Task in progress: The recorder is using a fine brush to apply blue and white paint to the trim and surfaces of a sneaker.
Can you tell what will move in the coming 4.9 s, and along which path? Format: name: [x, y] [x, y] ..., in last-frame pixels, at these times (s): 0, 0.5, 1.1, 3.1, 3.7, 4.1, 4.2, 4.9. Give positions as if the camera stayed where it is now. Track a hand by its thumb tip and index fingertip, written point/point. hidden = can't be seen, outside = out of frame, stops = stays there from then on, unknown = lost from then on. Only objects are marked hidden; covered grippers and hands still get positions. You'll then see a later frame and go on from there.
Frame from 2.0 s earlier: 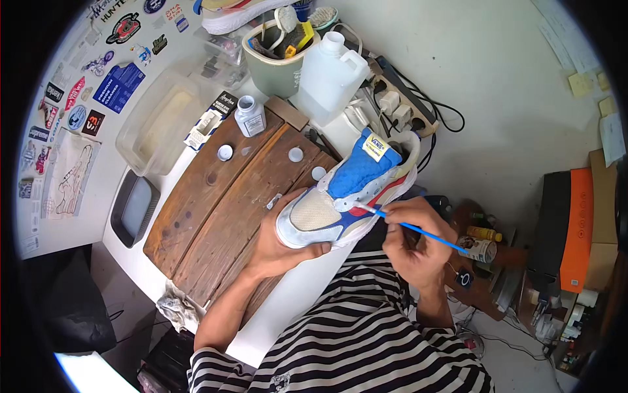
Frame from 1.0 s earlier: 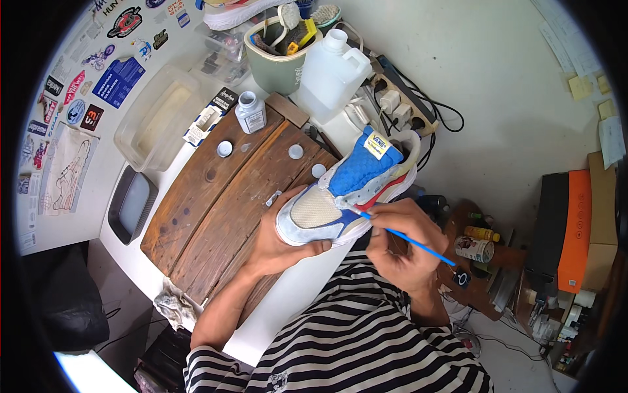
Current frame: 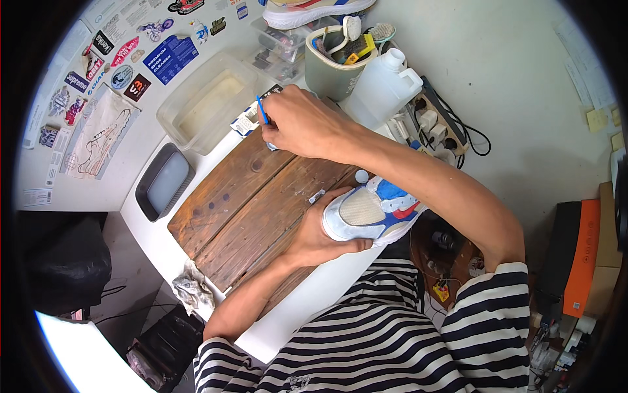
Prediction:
fine blue paintbrush: [263, 114] [262, 111] [384, 104] [448, 220] [440, 222] [436, 221] [438, 222] [444, 223]
right hand: [271, 129]/[278, 127] [270, 129]/[277, 126] [354, 126]/[353, 113] [427, 217]/[431, 208] [420, 219]/[423, 210] [415, 219]/[422, 211] [418, 220]/[421, 209] [424, 218]/[427, 208]

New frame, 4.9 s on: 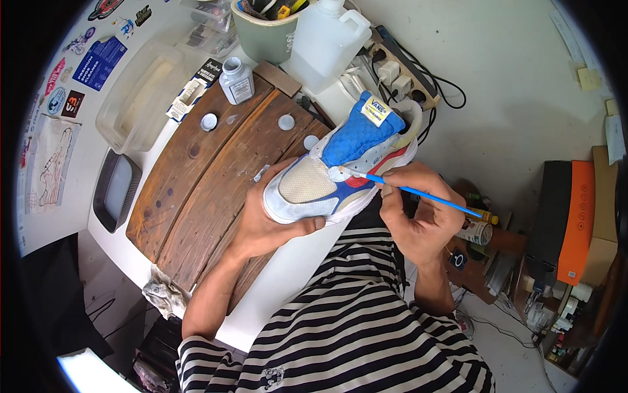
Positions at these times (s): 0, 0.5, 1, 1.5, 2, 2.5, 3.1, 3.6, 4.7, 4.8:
fine blue paintbrush: [412, 192] [388, 229] [422, 203] [398, 215] [407, 206] [408, 209] [406, 210] [393, 219] [414, 207] [415, 210]
right hand: [386, 187]/[388, 176] [372, 217]/[368, 205] [412, 202]/[405, 198] [381, 203]/[372, 194] [394, 198]/[386, 188] [396, 199]/[387, 190] [399, 206]/[391, 190] [385, 213]/[371, 200] [396, 206]/[392, 195] [397, 208]/[392, 196]

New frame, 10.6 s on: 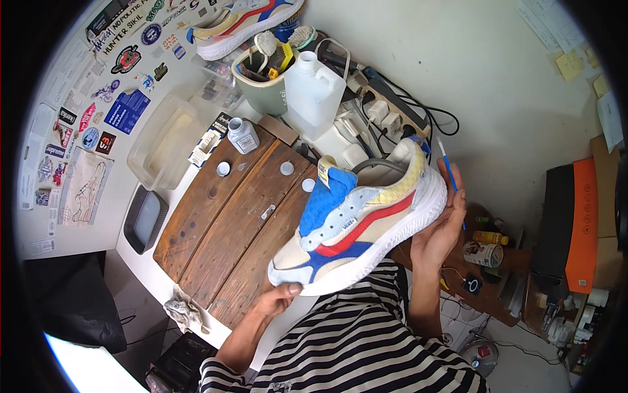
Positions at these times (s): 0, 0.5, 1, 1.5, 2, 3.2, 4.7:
white, blue and red sneaker: [359, 222] [386, 229] [385, 223] [376, 226] [268, 262] [219, 245] [215, 246]
fine blue paintbrush: [448, 172] [447, 146] [424, 130] [413, 122] [408, 139] [260, 161] [266, 162]
left hand: [299, 290]/[303, 249] [322, 313]/[332, 249] [360, 265]/[367, 232] [336, 261]/[359, 241] [249, 297]/[262, 273] [212, 244]/[208, 227] [213, 253]/[214, 231]
right hand: [467, 192]/[451, 164] [463, 150]/[442, 128] [436, 129]/[413, 111] [431, 126]/[402, 103] [410, 151]/[400, 116] [248, 168]/[245, 157] [254, 167]/[253, 160]

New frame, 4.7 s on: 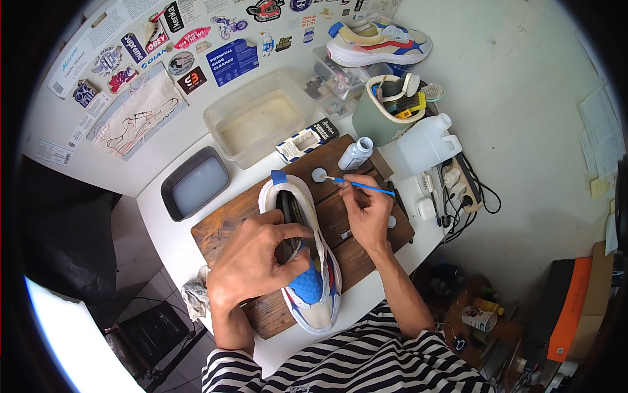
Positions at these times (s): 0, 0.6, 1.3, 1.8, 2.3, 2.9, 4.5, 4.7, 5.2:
fine blue paintbrush: [359, 186] [368, 187] [371, 189] [377, 217] [370, 218] [370, 218] [372, 224] stops
right hand: [345, 185]/[347, 179] [354, 186]/[355, 176] [360, 191]/[361, 181] [380, 216]/[376, 213] [371, 218]/[368, 212] [371, 219]/[368, 212] [374, 222]/[369, 219] stops

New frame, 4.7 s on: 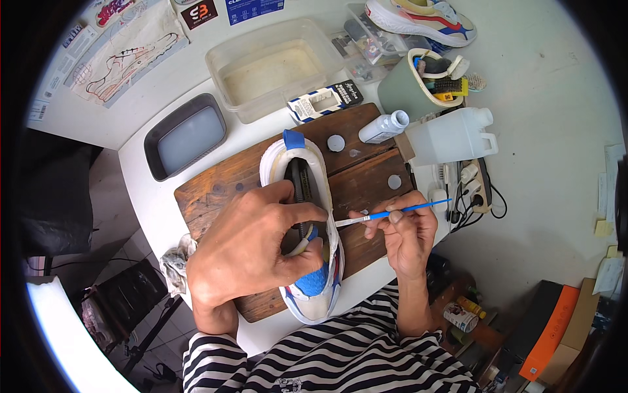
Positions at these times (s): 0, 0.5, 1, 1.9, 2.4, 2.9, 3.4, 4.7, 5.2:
fine blue paintbrush: [392, 212] [395, 215] [394, 217] [383, 159] [408, 168] [394, 215] [390, 213] [395, 236] [395, 242]
left hand: [302, 251]/[315, 217] [301, 250]/[316, 217] [303, 251]/[315, 217] [301, 257]/[307, 215] [304, 248]/[305, 223] [296, 238]/[305, 206] [300, 240]/[310, 205] stops
right hand: [393, 212]/[390, 208] [394, 214]/[391, 210] [396, 215]/[393, 213] [365, 156]/[369, 145] [398, 168]/[401, 158] [397, 216]/[395, 205] [392, 214]/[390, 204] [394, 238]/[397, 232] [393, 242]/[397, 236]

